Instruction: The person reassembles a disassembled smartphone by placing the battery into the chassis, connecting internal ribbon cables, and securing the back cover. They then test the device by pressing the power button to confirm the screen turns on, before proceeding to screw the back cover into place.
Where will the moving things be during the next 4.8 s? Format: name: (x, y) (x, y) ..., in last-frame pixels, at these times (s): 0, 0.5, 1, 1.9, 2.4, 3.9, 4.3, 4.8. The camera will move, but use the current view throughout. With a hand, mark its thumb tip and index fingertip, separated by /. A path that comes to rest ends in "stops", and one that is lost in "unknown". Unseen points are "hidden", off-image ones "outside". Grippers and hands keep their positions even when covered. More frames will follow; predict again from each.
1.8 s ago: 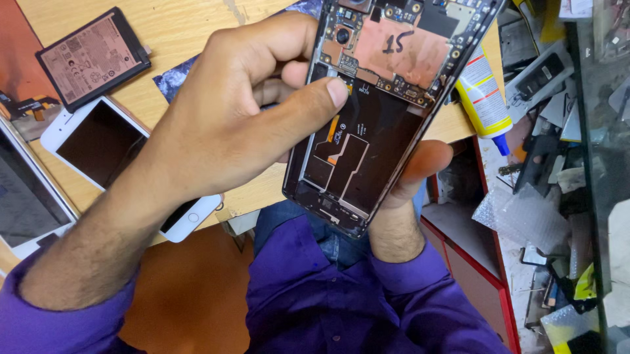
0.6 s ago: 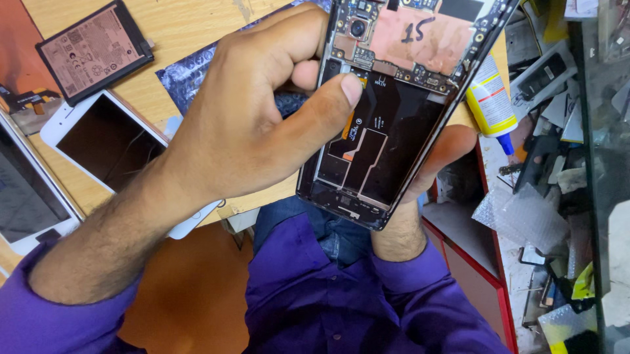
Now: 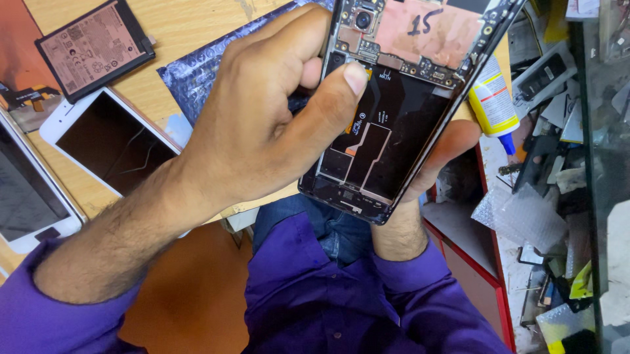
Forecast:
left hand: (352, 77)/(351, 62) (345, 92)/(348, 67) (339, 85)/(351, 64) (341, 72)/(334, 23) (344, 66)/(315, 6) (314, 79)/(293, 22) (327, 60)/(297, 5) (328, 64)/(307, 30)
right hand: (480, 135)/(415, 66) (474, 136)/(398, 70) (474, 142)/(420, 62) (479, 125)/(417, 69) (476, 126)/(396, 73) (474, 136)/(390, 77) (470, 150)/(344, 70) (465, 158)/(338, 54)

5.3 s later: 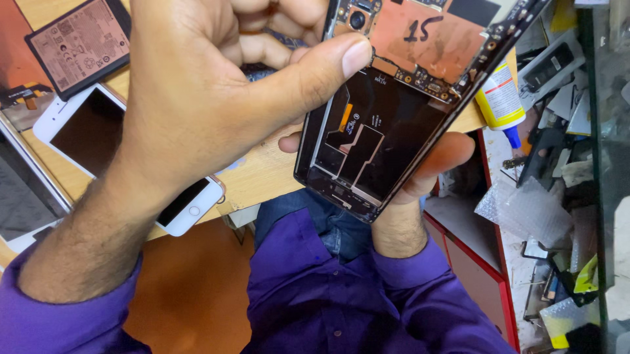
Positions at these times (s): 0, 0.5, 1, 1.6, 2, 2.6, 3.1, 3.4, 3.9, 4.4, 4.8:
opened smartphone chassis: (405, 89) (413, 90) (419, 97) (417, 99) (415, 99) (411, 99) (421, 103) (413, 110) (420, 106) (415, 95) (411, 96)
left hand: (347, 48)/(320, 19) (360, 51)/(336, 21) (351, 90)/(341, 43) (357, 84)/(355, 52) (356, 82)/(370, 26) (356, 79)/(372, 31) (357, 91)/(377, 34) (334, 106)/(344, 42) (303, 97)/(305, 37) (314, 119)/(334, 73) (328, 83)/(328, 54)
right hand: (476, 155)/(348, 51) (492, 157)/(366, 57) (471, 174)/(362, 58) (464, 185)/(364, 49) (471, 182)/(369, 53) (466, 184)/(360, 52) (457, 170)/(369, 68) (442, 192)/(361, 64) (451, 213)/(381, 69) (449, 221)/(389, 72) (446, 206)/(389, 60)

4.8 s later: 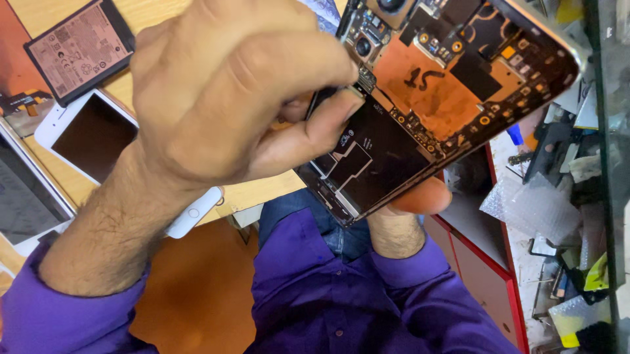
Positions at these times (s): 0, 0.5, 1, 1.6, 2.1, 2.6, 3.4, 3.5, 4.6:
opened smartphone chassis: (413, 100) (420, 100) (406, 106) (408, 110) (417, 117) (405, 135) (370, 51) (354, 3) (276, 74)
left hand: (326, 89)/(323, 61) (336, 99)/(326, 26) (339, 103)/(334, 36) (346, 104)/(358, 67) (364, 106)/(369, 90) (366, 120)/(379, 88) (332, 17)/outside outside (137, 77)/(77, 4)
right hand: (450, 215)/(392, 60) (448, 207)/(390, 51) (440, 213)/(386, 51) (429, 212)/(381, 50) (441, 209)/(389, 59) (465, 210)/(371, 64) (483, 142)/(388, 50) (406, 128)/(412, 42) (349, 31)/outside

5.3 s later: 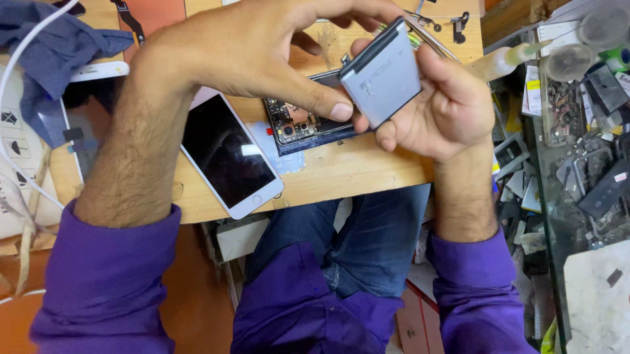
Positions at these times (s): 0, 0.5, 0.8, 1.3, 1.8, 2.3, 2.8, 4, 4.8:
opened smartphone chassis: (317, 108) (329, 92) (317, 94) (320, 92) (318, 93) (318, 94) (316, 97) (325, 95) (324, 95)
phone battery: (382, 75) (384, 61) (359, 76) (340, 83) (335, 82) stops
left hand: (335, 116)/(377, 22) (298, 135)/(311, 104) (286, 131)/(295, 114) (290, 133)/(292, 69) (291, 138)/(290, 70) (290, 137)/(293, 82) (295, 135)/(291, 81) (294, 132)/(296, 81) (291, 140)/(294, 115)
right hand: (438, 42)/(368, 38) (401, 83)/(395, 39) (374, 109)/(363, 67) (359, 116)/(333, 87) (354, 117)/(328, 90) (348, 117)/(326, 92) (345, 118)/(323, 95) (339, 125)/(338, 106) (340, 128)/(340, 100)

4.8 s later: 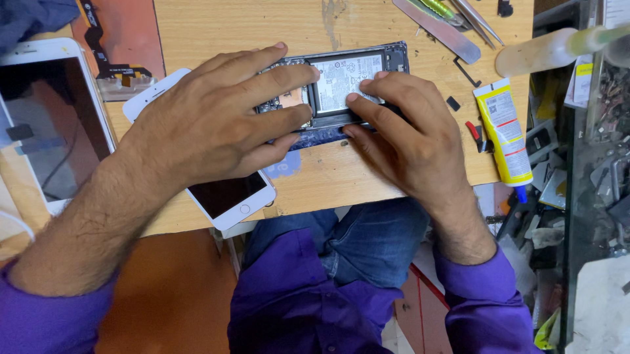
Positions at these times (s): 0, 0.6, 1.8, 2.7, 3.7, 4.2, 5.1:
opened smartphone chassis: (333, 88) (333, 92) (398, 121) (363, 110) (376, 138) (379, 146) (376, 140)
phone battery: (348, 84) (347, 82) hidden hidden hidden (386, 136) hidden
left hand: (289, 145)/(294, 115) (292, 134)/(299, 88) (320, 147)/(327, 85) (294, 97)/(298, 51) (285, 100)/(288, 62) (287, 109)/(291, 74) (281, 114)/(290, 82)
right hand: (350, 130)/(353, 99) (369, 115)/(360, 79) (438, 137)/(454, 114) (408, 131)/(421, 100) (534, 201)/(440, 137) (526, 208)/(445, 147) (536, 183)/(449, 134)

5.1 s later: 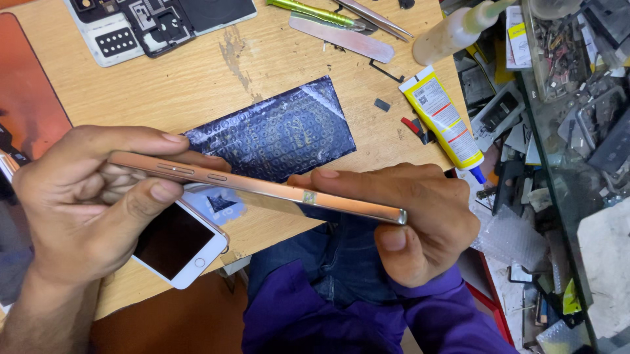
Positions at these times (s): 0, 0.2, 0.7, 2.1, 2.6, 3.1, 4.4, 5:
opened smartphone chassis: (258, 188) (258, 188) (255, 171) (240, 140) (213, 137) (206, 140) (313, 93) (331, 120)
left hand: (171, 177)/(173, 142) (165, 182)/(152, 137) (166, 173)/(156, 129) (152, 152)/(66, 67) (176, 194)/(109, 140) (228, 225)/(265, 227) (249, 197)/(232, 147) (244, 210)/(229, 177)
right hand: (389, 222)/(337, 161) (396, 213)/(343, 158) (342, 181)/(334, 138) (318, 157)/(317, 124) (296, 175)/(266, 126) (295, 172)/(257, 129) (295, 165)/(302, 103) (308, 174)/(336, 127)

